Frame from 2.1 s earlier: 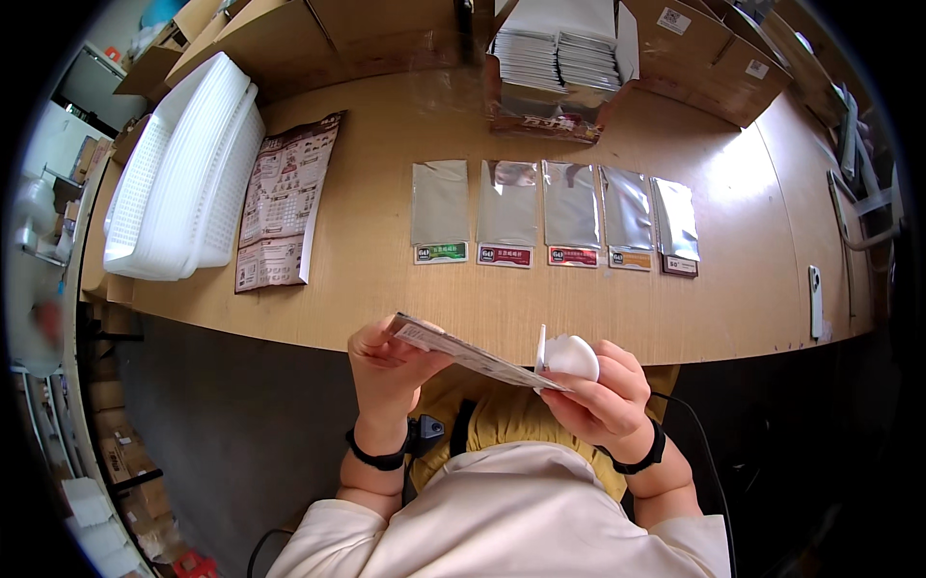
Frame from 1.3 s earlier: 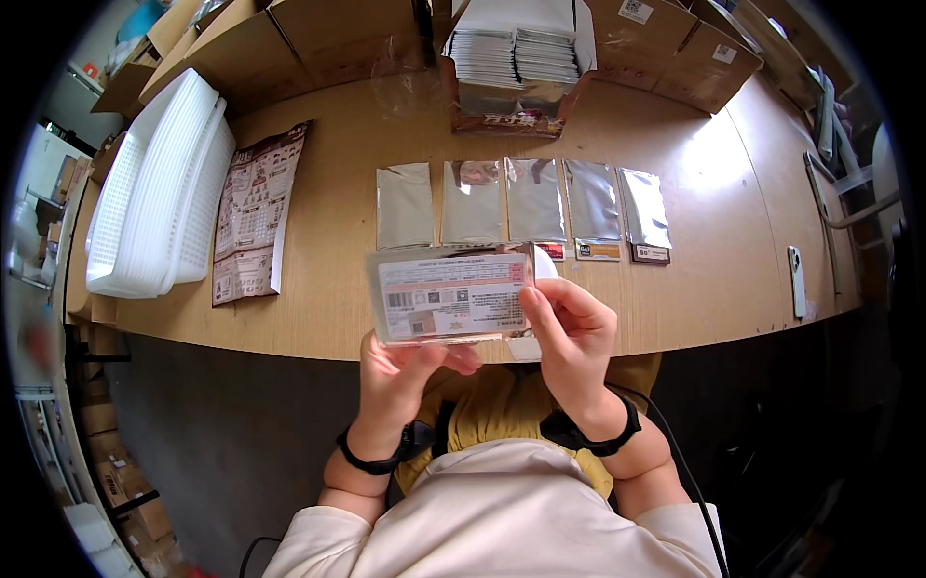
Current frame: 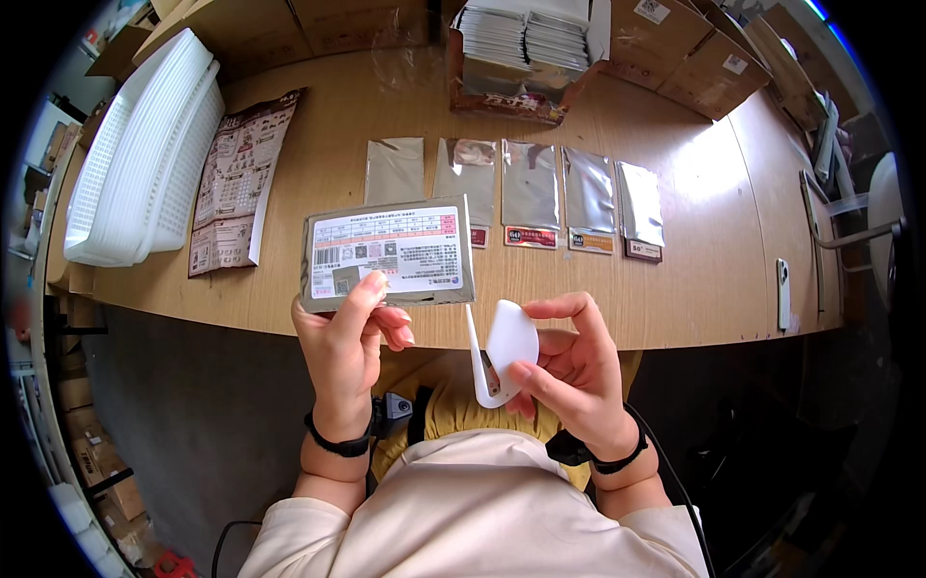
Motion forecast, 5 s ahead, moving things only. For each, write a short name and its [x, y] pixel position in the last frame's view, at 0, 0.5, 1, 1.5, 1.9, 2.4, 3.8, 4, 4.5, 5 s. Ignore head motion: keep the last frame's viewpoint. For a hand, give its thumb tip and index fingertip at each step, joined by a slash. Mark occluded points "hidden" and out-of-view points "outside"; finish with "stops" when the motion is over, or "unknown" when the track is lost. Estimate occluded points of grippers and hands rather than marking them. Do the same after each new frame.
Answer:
white letter opener: [508, 350] [513, 352] [512, 350] [512, 353] [515, 352] [520, 351] [529, 297] [548, 282] [708, 251] [691, 274]
silver foil card packet: [386, 254] [383, 252] [387, 256] [389, 257] [390, 258] [394, 257] [412, 272] [426, 284] [454, 284] [512, 299]
left hand: [370, 274]/[380, 276] [366, 272]/[377, 271] [371, 277]/[380, 279] [374, 278]/[383, 279] [376, 276]/[382, 280] [381, 276]/[386, 276] [447, 294]/[426, 252] [465, 312]/[444, 268] [479, 310]/[467, 271] [531, 332]/[531, 247]
right hand: [518, 365]/[528, 314] [526, 366]/[536, 317] [525, 367]/[533, 318] [525, 370]/[533, 321] [528, 369]/[535, 320] [530, 367]/[540, 319] [537, 325]/[557, 273] [559, 306]/[579, 259] [708, 264]/[720, 244] [677, 289]/[689, 264]

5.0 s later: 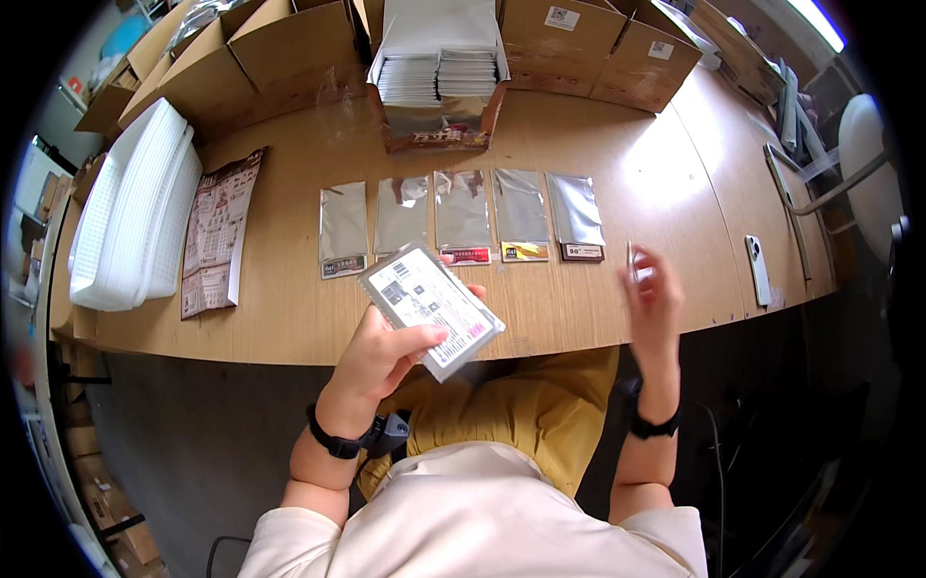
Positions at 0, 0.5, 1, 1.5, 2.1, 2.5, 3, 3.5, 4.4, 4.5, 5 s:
silver foil card packet: [431, 309] [437, 308] [417, 296] [417, 296] [382, 241] [385, 254] [394, 259] [472, 360] [405, 211] stops
left hand: [444, 335]/[450, 263] [405, 302]/[449, 256] [377, 272]/[427, 276] [385, 277]/[417, 274] [369, 248]/[369, 243] [375, 255]/[372, 255] [385, 263]/[382, 267] [468, 375]/[449, 368] [390, 324]/[381, 278] stops
right hand: [620, 282]/[630, 256] [503, 341]/[500, 318] [494, 328]/[480, 306] [480, 318]/[478, 303] [475, 321]/[485, 328] [486, 330]/[487, 330] [483, 331]/[485, 333] [522, 346]/[513, 311] [433, 198]/[426, 161] [432, 201]/[426, 165] [432, 207]/[433, 187]

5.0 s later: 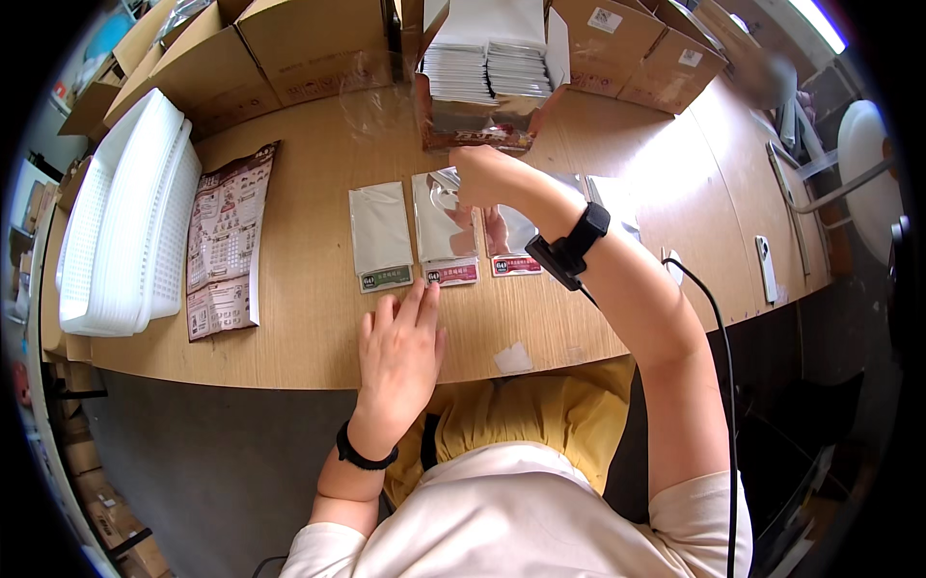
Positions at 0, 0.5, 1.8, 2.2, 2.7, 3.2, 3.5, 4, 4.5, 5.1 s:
white letter opener: [674, 266] [674, 266] [673, 272] [667, 268] [699, 256] [631, 290] [573, 376] [558, 374] [563, 372] [571, 375]
silver foil card packet: [444, 220] [452, 200] stops
silver foil card packet: hidden hidden [559, 291] [553, 277] [499, 274] [448, 268] [400, 267] [398, 268] [397, 269] [409, 272]
left hand: [433, 334]/[431, 287] [436, 333]/[431, 284] [540, 296]/[541, 281] [538, 289]/[531, 269] [493, 305]/[474, 260] [424, 282]/[421, 257] [391, 277]/[400, 255] [392, 284]/[394, 267] [390, 285]/[388, 270] [412, 283]/[410, 265]
right hand: [470, 210]/[468, 188] [475, 185]/[470, 168] [667, 271]/[688, 258] [656, 272]/[670, 252] [690, 263]/[696, 246] [618, 324]/[616, 296] [573, 397]/[558, 321] [560, 396]/[546, 331] stops

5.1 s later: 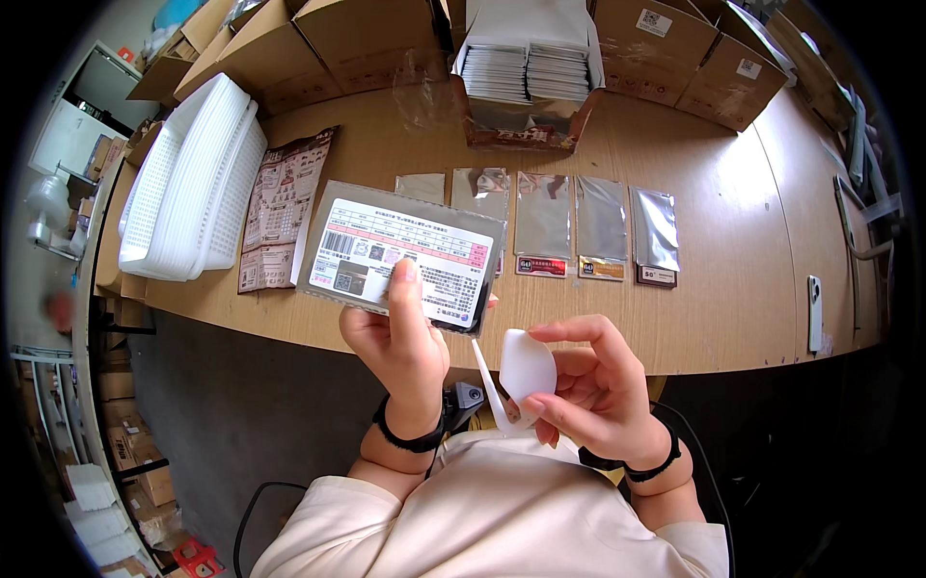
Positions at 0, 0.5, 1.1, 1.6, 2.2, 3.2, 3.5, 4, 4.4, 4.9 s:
white letter opener: [522, 376] [549, 329] [720, 296] stops
silver foil card packet: [404, 257] [432, 259] [520, 280] [536, 294] [526, 292] [526, 279] [523, 290] [521, 287] [523, 292] [637, 177]
left hand: [402, 267]/[409, 251] [443, 280]/[444, 254] [506, 278]/[514, 264] [535, 300]/[543, 251] [530, 303]/[528, 245] [527, 296]/[519, 268] [506, 292]/[497, 241] [508, 297]/[497, 273] [517, 304]/[508, 280] [437, 276]/[439, 257]
right hand: [533, 401]/[532, 335] [554, 353]/[566, 287] [726, 297]/[733, 278] [597, 374]/[576, 349] [576, 361]/[576, 342] [595, 356]/[601, 360] [604, 369]/[605, 367] [588, 380]/[586, 372] [605, 337]/[601, 318] [652, 241]/[650, 232]

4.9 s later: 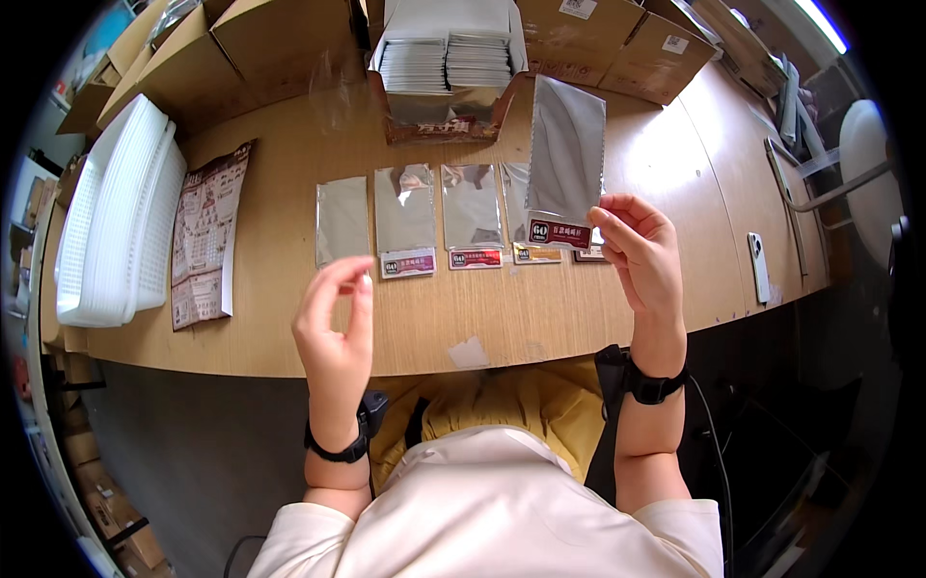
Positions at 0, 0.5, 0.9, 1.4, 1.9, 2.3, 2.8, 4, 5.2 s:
white letter opener: [662, 266] [662, 266] [662, 266] [662, 266] [662, 266] [662, 266] [662, 266] [649, 256] [532, 356]
silver foil card packet: [566, 156] [400, 192] [393, 210] [403, 200] stops
silver foil card packet: hidden hidden hidden hidden hidden [535, 29] [575, 289] [472, 284] [436, 261]
left hand: [368, 283]/[369, 263] [387, 329]/[382, 290] [389, 331]/[382, 284] [393, 329]/[383, 281] [387, 326]/[378, 280] [412, 311]/[405, 264] [420, 301]/[409, 259] [431, 298]/[479, 288] [434, 276]/[397, 244]
right hand: [587, 218]/[584, 209] [445, 223]/[451, 219] [435, 234]/[443, 231] [444, 229]/[455, 220] [442, 91]/[443, 85] [618, 61]/[611, 54] [629, 282]/[622, 268] [650, 278]/[656, 249] [538, 375]/[541, 323]

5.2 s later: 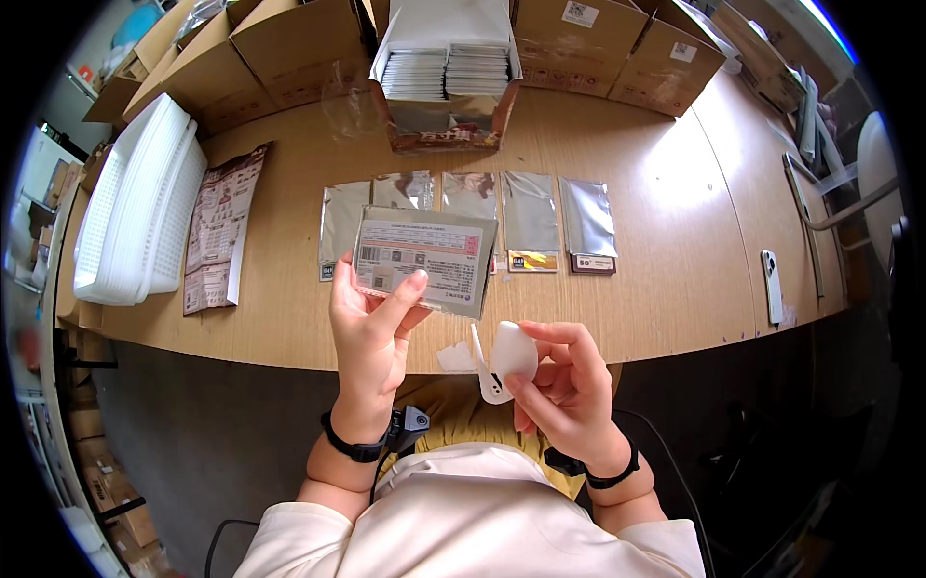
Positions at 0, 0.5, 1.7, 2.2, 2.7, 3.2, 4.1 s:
white letter opener: [508, 360] [507, 354] [664, 288] stops
silver foil card packet: [422, 262] [418, 262] [452, 286] [459, 304] [463, 295] [457, 274] [449, 276]
left hand: [419, 276]/[388, 244] [416, 280]/[377, 246] [447, 306]/[406, 254] [462, 333]/[387, 270] [454, 311]/[416, 259] [444, 293]/[397, 233] [437, 282]/[430, 245]
right hand: [517, 382]/[522, 329] [516, 376]/[528, 322] [611, 300]/[619, 277] [534, 319]/[531, 311] [527, 330]/[528, 319] [522, 332]/[525, 335] [525, 362]/[519, 369]

